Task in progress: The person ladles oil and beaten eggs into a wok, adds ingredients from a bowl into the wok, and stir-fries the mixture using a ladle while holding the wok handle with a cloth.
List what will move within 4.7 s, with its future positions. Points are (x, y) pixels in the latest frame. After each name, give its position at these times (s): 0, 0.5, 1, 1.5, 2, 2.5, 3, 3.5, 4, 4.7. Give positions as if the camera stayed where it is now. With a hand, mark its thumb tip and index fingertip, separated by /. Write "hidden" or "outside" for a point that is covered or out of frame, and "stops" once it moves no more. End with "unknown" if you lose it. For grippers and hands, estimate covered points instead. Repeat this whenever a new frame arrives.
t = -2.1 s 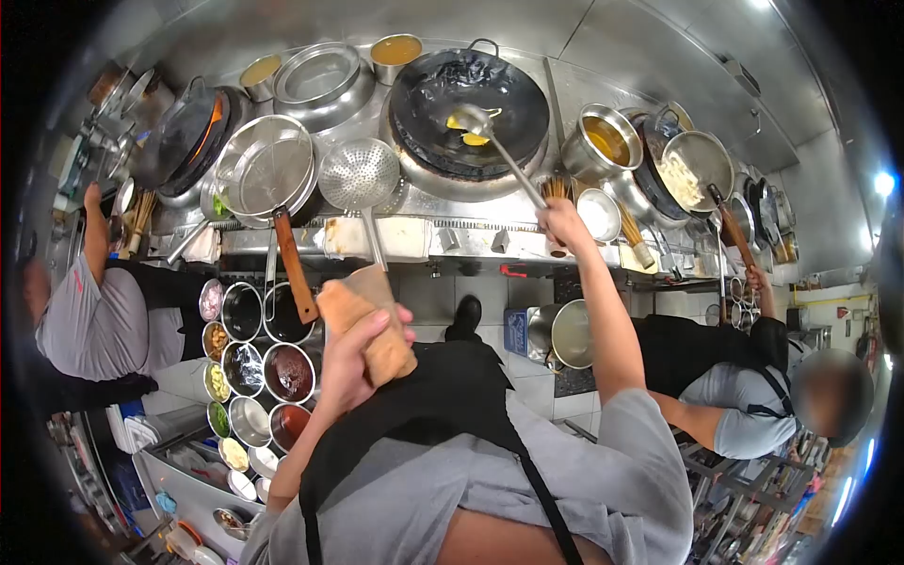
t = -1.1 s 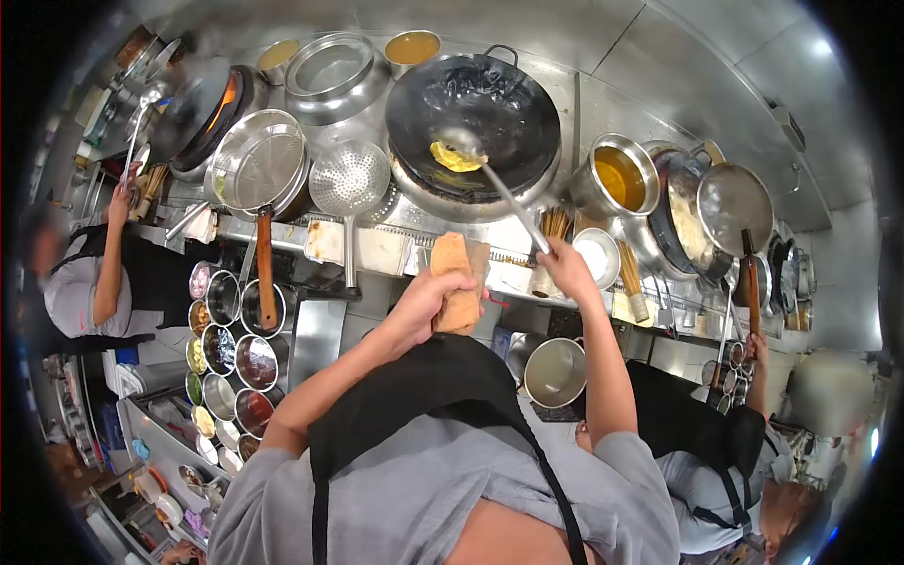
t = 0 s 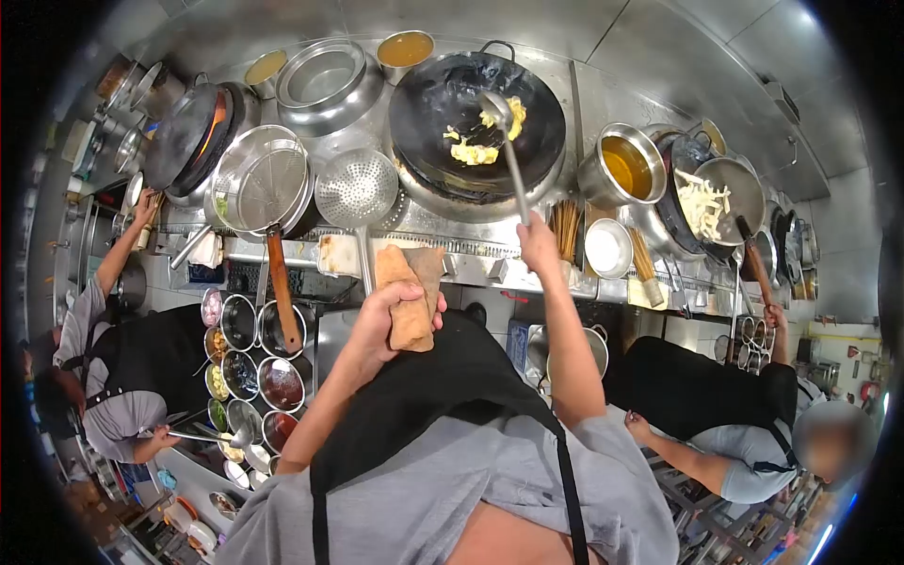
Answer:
black wok: (477, 120) (478, 119) (473, 137) (476, 135) (478, 121) (478, 120) (477, 133) (473, 145) (477, 125) (476, 132)
long metal ladle with wooden grip: (510, 155) (491, 154) (488, 175) (527, 178) (539, 150) (502, 140) (524, 212) (540, 167) (499, 165) (530, 170)
folded orange cloth: (408, 294) (455, 193) (453, 202) (442, 212) (451, 194) (452, 193) (453, 202) (437, 246) (453, 191) (446, 218)
left hand: (417, 290)/(437, 282) (456, 172)/(463, 181) (459, 188)/(463, 191) (453, 207)/(457, 208) (460, 185)/(460, 185) (451, 172)/(461, 179) (462, 194)/(466, 196) (447, 231)/(450, 231) (460, 182)/(462, 183) (454, 211)/(458, 213)
right hand: (524, 230)/(528, 224) (515, 227)/(517, 222) (530, 245)/(535, 242) (579, 257)/(582, 248) (529, 221)/(530, 216) (510, 216)/(515, 211) (583, 286)/(587, 278) (558, 261)/(561, 247) (512, 238)/(514, 235) (568, 246)/(568, 233)

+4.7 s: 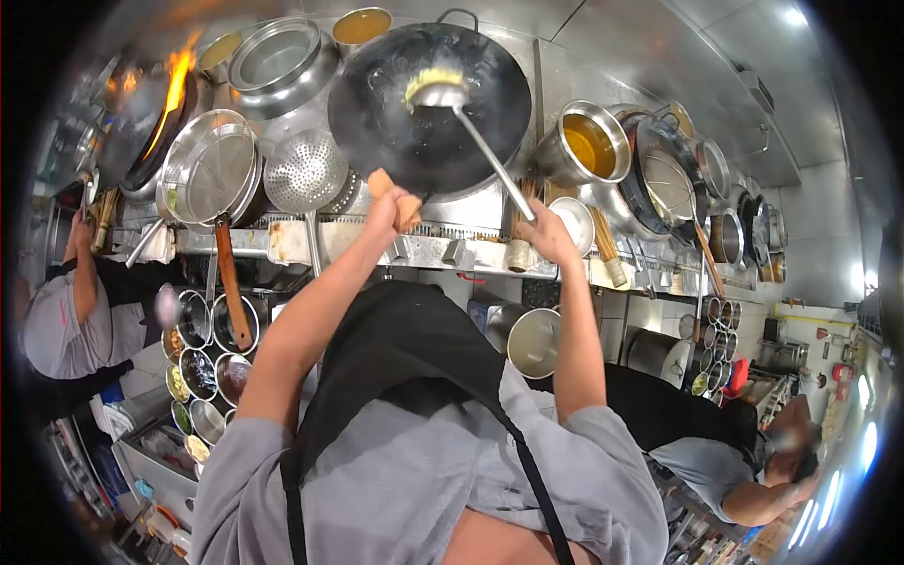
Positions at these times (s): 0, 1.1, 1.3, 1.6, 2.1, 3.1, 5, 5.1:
long metal ladle with wooden grip: (484, 147) (458, 176) (458, 176) (458, 176) (458, 176) (475, 142) (502, 109) (520, 109)
folded orange cloth: (397, 199) (344, 382) (360, 449) (386, 482) (401, 529) (315, 135) (355, 517) (341, 491)
steel rice bowl: hidden hidden (374, 546) (374, 546) (373, 559) (369, 90) (367, 558) (367, 558)
left hand: (404, 191)/(409, 193) (350, 371)/(349, 366) (358, 438)/(361, 436) (371, 472)/(380, 470) (389, 536)/(386, 523) (338, 128)/(313, 111) (364, 504)/(349, 500) (327, 473)/(330, 462)
right hand: (525, 226)/(525, 212) (473, 307)/(475, 279) (476, 308)/(476, 279) (478, 306)/(478, 279) (464, 298)/(464, 293) (487, 227)/(482, 220) (576, 31)/(569, 60) (665, 66)/(635, 97)

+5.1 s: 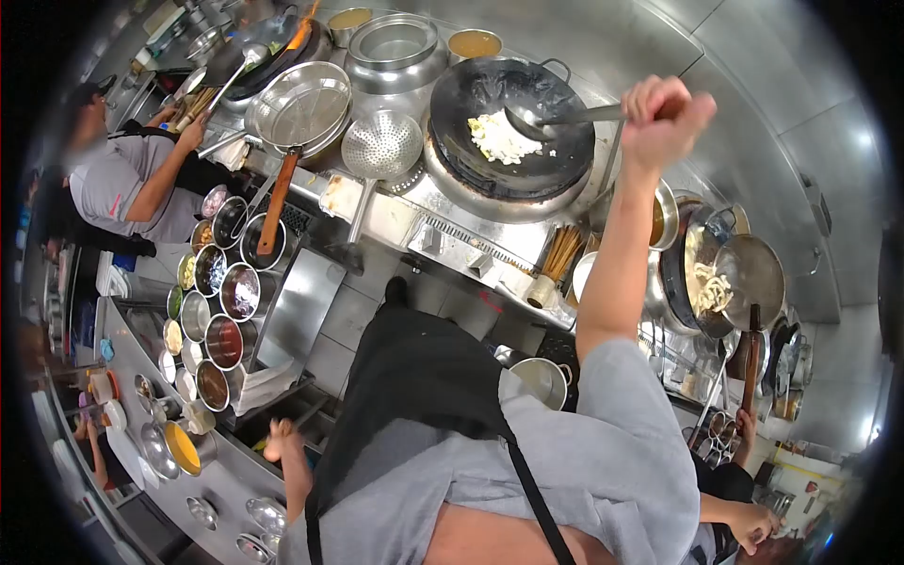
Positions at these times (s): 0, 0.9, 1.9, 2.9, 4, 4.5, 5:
black wok: (511, 124) (509, 117) (503, 114) (488, 68) (494, 107) (491, 101) (494, 114)
long metal ladle with wooden grip: (565, 119) (470, 89) (532, 100) (507, 68) (543, 115) (513, 89) (496, 178)
folded orange cloth: (278, 441) (469, 182) (459, 184) (416, 196) (463, 190) (450, 188) (436, 211)
left hand: (275, 417)/(284, 411) (476, 163)/(478, 174) (472, 171)/(477, 177) (430, 180)/(441, 196) (474, 173)/(479, 178) (463, 176)/(467, 182) (446, 204)/(450, 206)
right hand: (686, 89)/(660, 116) (505, 81)/(497, 93) (576, 22)/(578, 43) (577, 72)/(567, 76) (631, 68)/(611, 78) (575, 9)/(565, 22) (514, 268)/(519, 252)

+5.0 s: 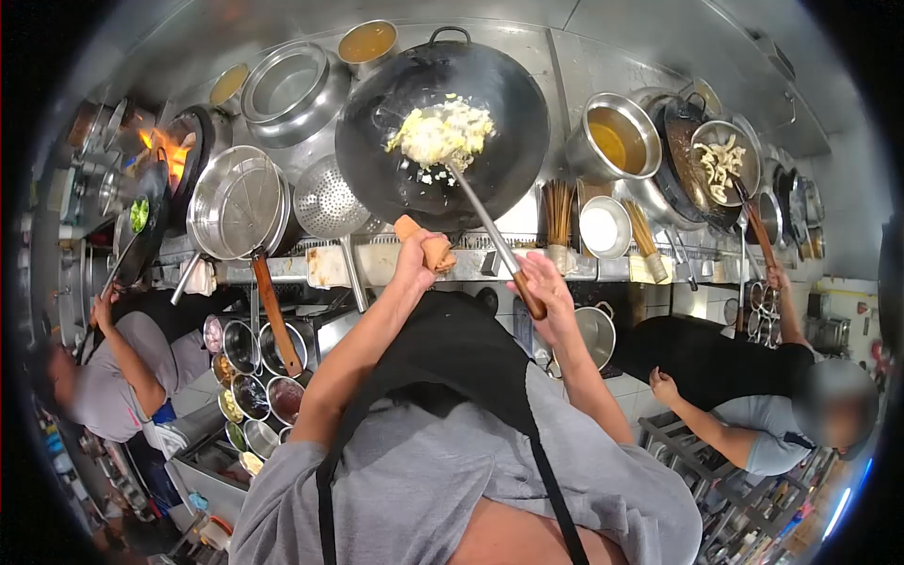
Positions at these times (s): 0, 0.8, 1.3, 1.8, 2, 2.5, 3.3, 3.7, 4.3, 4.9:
black wok: (442, 137) (406, 169) (405, 163) (413, 155) (413, 154) (410, 155) (437, 117) stops
long metal ladle with wooden grip: (479, 208) (451, 223) (451, 223) (451, 223) (451, 223) (451, 223) (444, 130) (420, 87) (448, 88) (447, 90)
folded orange cloth: (427, 244) (389, 291) (383, 286) (383, 280) (382, 278) (377, 278) (420, 209) (420, 224) (385, 251) (398, 231)
left hand: (433, 233)/(437, 232) (389, 276)/(400, 271) (383, 273)/(390, 270) (386, 266)/(393, 265) (384, 265)/(393, 264) (378, 265)/(389, 267) (427, 200)/(430, 201) (426, 201)/(436, 215) (393, 231)/(403, 231) (406, 221)/(413, 225)
right hand: (535, 280)/(530, 256) (513, 284)/(517, 284) (514, 280)/(516, 287) (515, 284)/(517, 285) (515, 283)/(517, 285) (515, 284)/(516, 287) (466, 163)/(468, 150) (484, 12)/(471, 51) outside/(510, 13) (465, 61)/(466, 79)

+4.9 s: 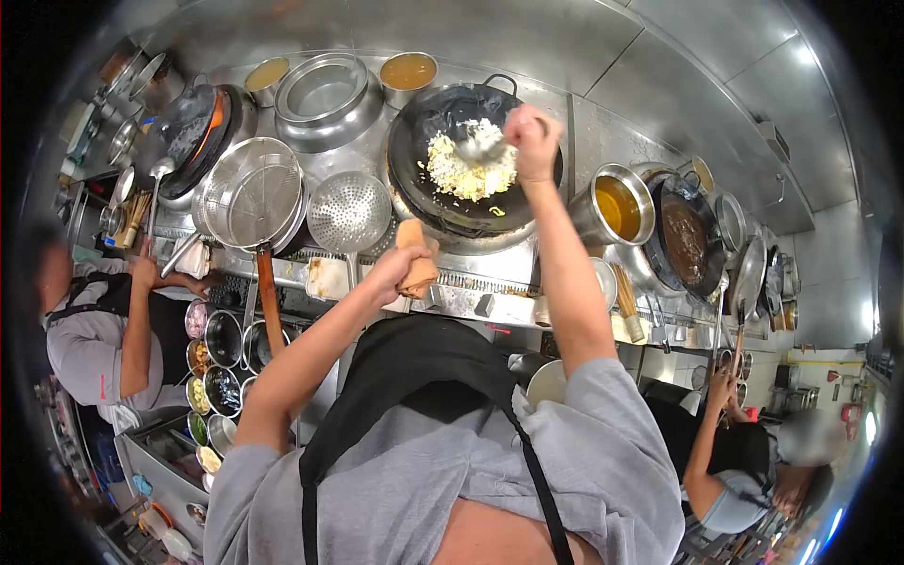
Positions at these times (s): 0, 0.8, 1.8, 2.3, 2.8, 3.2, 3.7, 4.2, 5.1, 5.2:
black wok: (473, 157) (473, 167) (475, 169) (485, 156) (485, 156) (480, 157) (485, 174) (478, 163) (484, 157) (484, 157)
long metal ladle with wooden grip: (497, 140) (523, 180) (540, 171) (517, 166) (534, 157) (515, 160) (525, 173) (512, 114) (481, 154) (509, 161)
folded orange cloth: (415, 257) (461, 243) (444, 252) (431, 269) (418, 286) (452, 230) (442, 273) (438, 268) (409, 281) (403, 283)
left hand: (426, 250)/(429, 255) (468, 228)/(473, 232) (450, 243)/(452, 245) (443, 256)/(451, 259) (424, 262)/(435, 265) (464, 217)/(467, 219) (448, 264)/(452, 266) (442, 257)/(447, 260) (414, 267)/(430, 272) (411, 270)/(425, 273)
right hand: (519, 118)/(515, 134) (597, 142)/(578, 168) (668, 98)/(628, 129) (596, 153)/(578, 170) (615, 153)/(598, 165) (583, 103)/(570, 130) (592, 148)/(573, 169) (590, 35)/(573, 61) (527, 172)/(520, 181) (560, 132)/(548, 142)

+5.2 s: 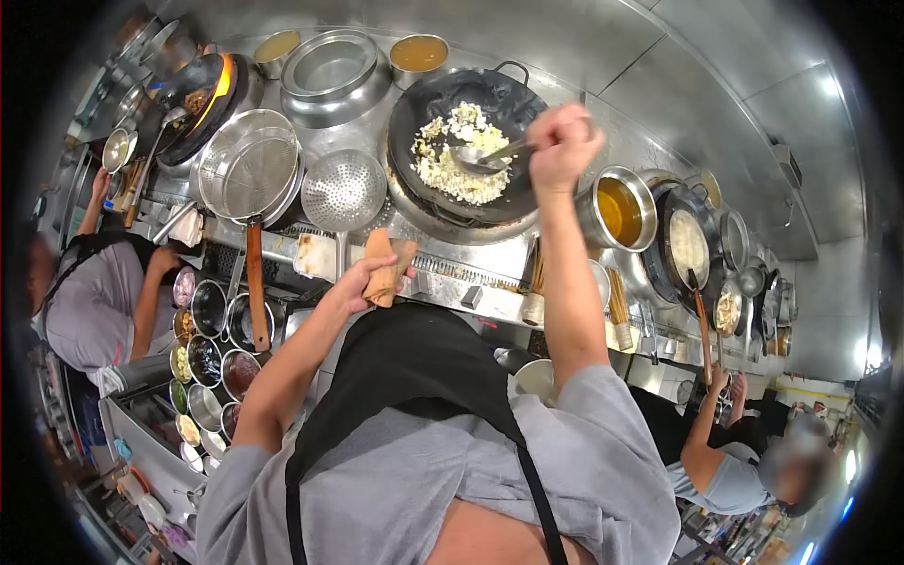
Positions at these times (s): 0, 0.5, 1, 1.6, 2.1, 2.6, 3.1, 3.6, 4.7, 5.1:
black wok: (476, 143) (476, 143) (476, 143) (472, 177) (465, 185) (465, 153) (478, 144) (478, 144) (467, 190) (459, 192)
long metal ladle with wooden grip: (504, 151) (510, 113) (503, 157) (528, 194) (509, 155) (493, 156) (507, 155) (528, 153) (532, 192) (505, 170)
folded orange cloth: (387, 267) (386, 261) (423, 231) (455, 241) (440, 262) (427, 235) (404, 254) (381, 301) (454, 251) (431, 297)
left hand: (395, 255)/(410, 259) (395, 252)/(405, 253) (422, 204)/(438, 214) (464, 228)/(469, 234) (450, 247)/(458, 255) (437, 227)/(439, 229) (414, 234)/(429, 251) (389, 289)/(400, 290) (462, 233)/(474, 239) (443, 283)/(451, 285)
right hand: (559, 125)/(545, 134) (604, 111)/(582, 122) (590, 161)/(580, 174) (617, 134)/(617, 152) (565, 60)/(571, 79) (680, 65)/(641, 91) (605, 138)/(580, 155) (588, 188)/(578, 186) (631, 133)/(634, 136) (575, 97)/(579, 114)

